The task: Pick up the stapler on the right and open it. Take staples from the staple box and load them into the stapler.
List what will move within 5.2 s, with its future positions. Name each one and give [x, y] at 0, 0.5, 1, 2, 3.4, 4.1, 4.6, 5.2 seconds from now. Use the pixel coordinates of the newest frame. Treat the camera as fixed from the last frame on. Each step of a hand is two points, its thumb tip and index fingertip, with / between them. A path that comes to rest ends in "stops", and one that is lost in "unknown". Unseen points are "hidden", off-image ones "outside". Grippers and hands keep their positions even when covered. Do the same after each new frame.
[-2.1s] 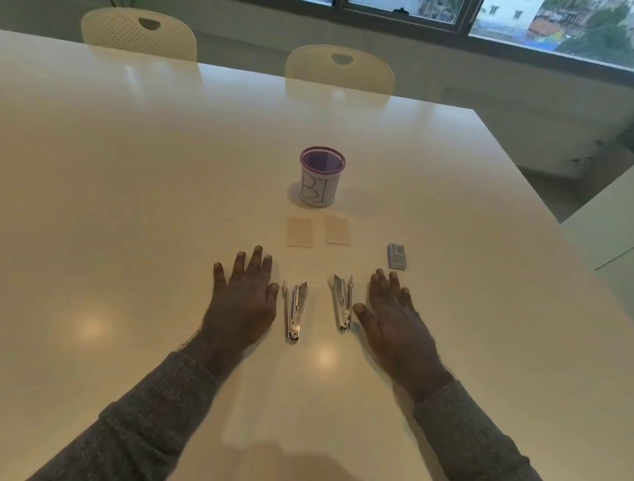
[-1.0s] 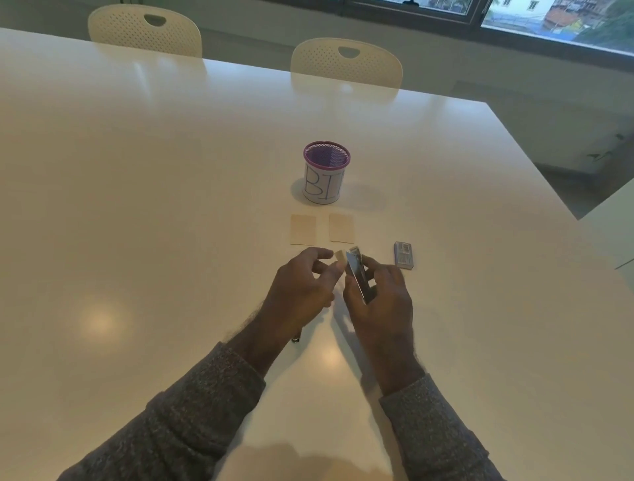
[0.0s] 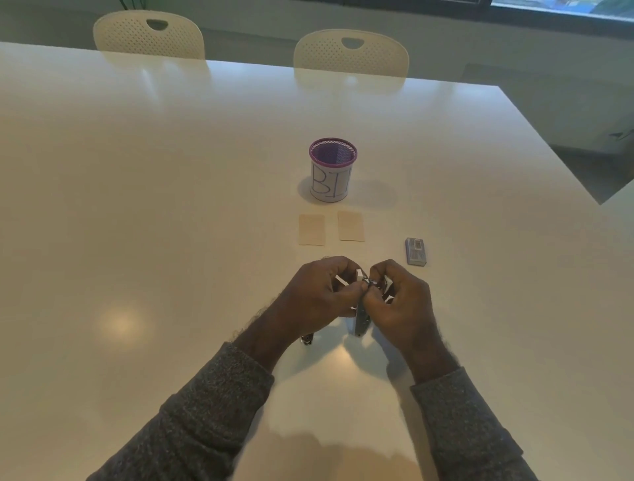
silver metal stapler: [363, 303] [358, 274] [354, 320] [361, 324] [363, 318] [363, 323] stops
small staple box: [416, 251] [416, 251] [416, 251] [416, 251] [417, 248] [403, 239] [354, 241] [340, 240]
left hand: [357, 278]/[357, 280] [316, 266]/[322, 259] [358, 306]/[357, 303] [364, 302]/[370, 300] [358, 280]/[356, 287] [362, 248]/[363, 228] [345, 234]/[345, 226] [324, 234]/[329, 226]
right hand: [369, 282]/[370, 284] [399, 267]/[409, 240] [373, 277]/[379, 254] [369, 282]/[364, 270] [406, 265]/[410, 258] [399, 252]/[413, 243] [355, 263]/[366, 247] [354, 266]/[362, 264]

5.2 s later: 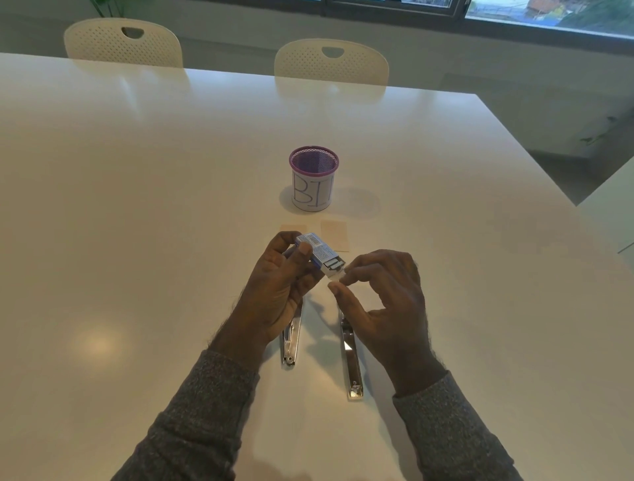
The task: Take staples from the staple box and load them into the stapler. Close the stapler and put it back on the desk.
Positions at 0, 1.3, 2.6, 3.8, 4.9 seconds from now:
small staple box: [321, 253] [331, 259] [319, 251] [322, 255] [402, 268]
left hand: [304, 246]/[309, 238] [323, 257]/[324, 252] [301, 244]/[310, 236] [311, 250]/[316, 240] [328, 258]/[328, 242]
right hand: [336, 281]/[345, 277] [346, 277]/[349, 272] [365, 263]/[365, 254] [343, 275]/[342, 267] [400, 274]/[416, 255]

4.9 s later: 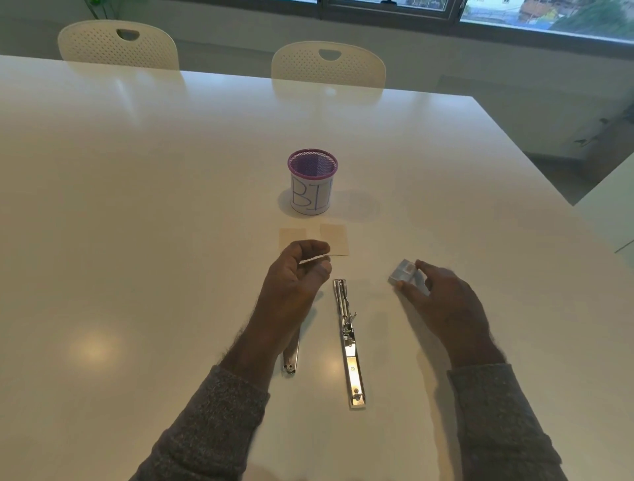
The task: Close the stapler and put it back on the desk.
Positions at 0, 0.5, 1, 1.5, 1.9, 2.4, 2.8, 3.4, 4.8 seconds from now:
silver metal stapler: [349, 342] [349, 342] [349, 342] [346, 343] [344, 345] [343, 348] [343, 347] [342, 350] [343, 354]
left hand: [329, 263]/[329, 247] [328, 274]/[334, 257] [331, 278]/[337, 262] [328, 296]/[343, 277] [328, 301]/[343, 278] [332, 299]/[344, 275] [330, 301]/[342, 276] stops
right hand: [401, 279]/[417, 259] [389, 281]/[380, 270] [348, 303]/[347, 297] [344, 308]/[341, 303] [337, 314]/[334, 300] [338, 313]/[340, 302] [338, 313]/[337, 297] [340, 318]/[342, 304] [341, 320]/[342, 306]

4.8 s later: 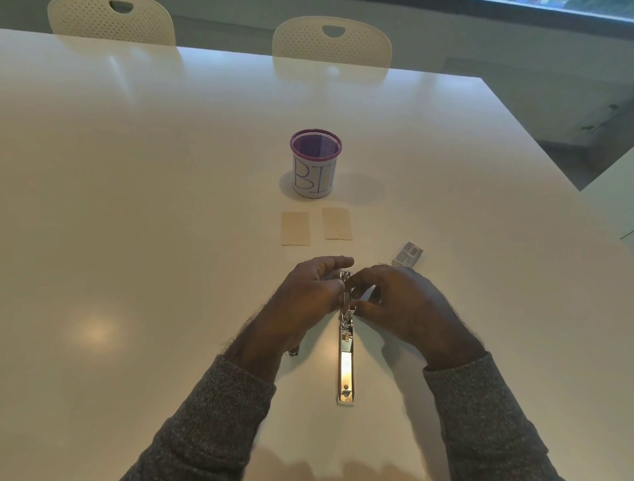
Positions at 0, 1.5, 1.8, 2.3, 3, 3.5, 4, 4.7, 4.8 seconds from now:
silver metal stapler: [346, 337] [345, 338] [359, 323] [370, 311] [360, 280] [353, 262] [362, 282] [362, 267] [363, 268]
left hand: [336, 288]/[349, 262] [338, 285]/[351, 260] [343, 274]/[341, 245] [352, 271]/[357, 263] [333, 252]/[332, 234] [318, 243]/[315, 227] [351, 274]/[346, 251] [353, 271]/[357, 260] [353, 271]/[357, 261]
right hand: [344, 304]/[345, 290] [347, 316]/[349, 310] [361, 291]/[361, 289] [367, 271]/[369, 266] [361, 279]/[363, 269] [394, 266]/[391, 246] [366, 275]/[351, 266] [355, 286]/[353, 271] [356, 286]/[353, 273]

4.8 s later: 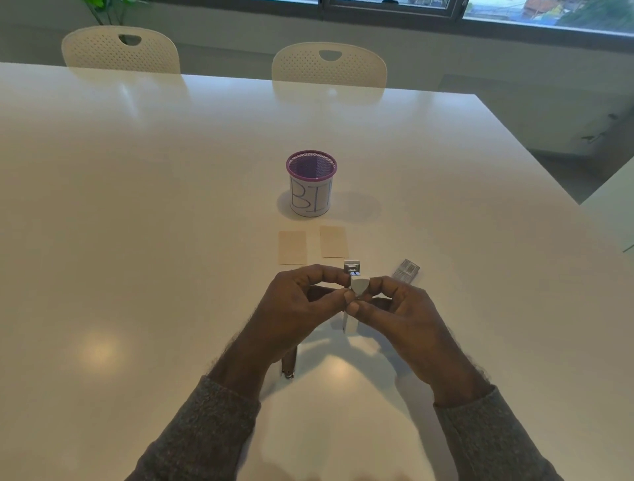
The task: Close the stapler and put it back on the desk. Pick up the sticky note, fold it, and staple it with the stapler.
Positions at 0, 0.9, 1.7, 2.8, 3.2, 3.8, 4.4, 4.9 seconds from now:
silver metal stapler: [354, 290] [348, 318] [347, 328] [347, 328] [347, 328] [347, 328] [347, 328] [351, 291]
pale yellow sticky note: [334, 242] [334, 242] [339, 226] [356, 273] [351, 270] [348, 278] [334, 277] [314, 255]
left hand: [347, 291]/[351, 281] [334, 246]/[330, 223] [329, 220]/[330, 216] [348, 270]/[346, 271] [343, 266]/[343, 248] [341, 265]/[338, 259] [329, 269]/[334, 259] [305, 254]/[307, 242]
right hand: [349, 307]/[348, 293] [334, 314]/[348, 301] [354, 282]/[364, 273] [355, 284]/[361, 270] [342, 289]/[349, 262] [357, 278]/[358, 271] [357, 280]/[352, 280] [354, 297]/[353, 279]

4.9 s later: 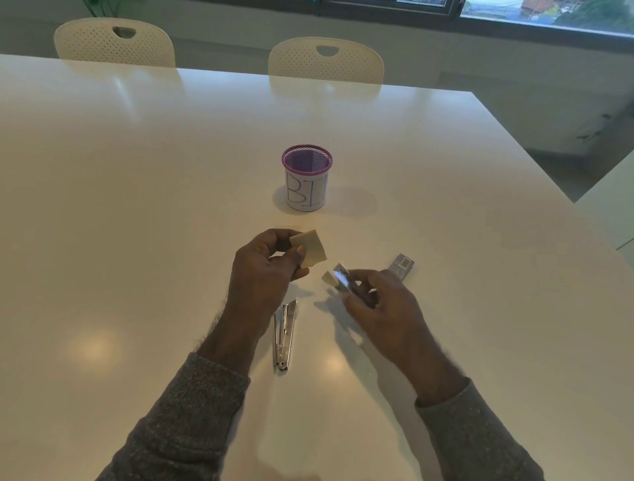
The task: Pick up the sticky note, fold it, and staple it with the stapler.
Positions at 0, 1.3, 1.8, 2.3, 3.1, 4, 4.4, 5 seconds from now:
silver metal stapler: [346, 284] [349, 292] [347, 286] [342, 308] [351, 324] stops
pale yellow sticky note: [309, 248] [343, 275] [337, 274] [307, 230] [376, 119] [378, 153] [347, 149] [352, 192]
left hand: [301, 247]/[302, 234] [327, 269]/[341, 257] [318, 265]/[331, 247] [296, 229]/[295, 211] [362, 148]/[368, 123] [347, 147]/[346, 131] [355, 151]/[351, 147] [263, 242]/[267, 232]
right hand: [348, 290]/[348, 273] [344, 282]/[340, 275] [343, 280]/[345, 274] [327, 299]/[355, 293] [379, 141]/[375, 125] [428, 147]/[396, 132] [353, 176]/[347, 162] [366, 182]/[363, 170]

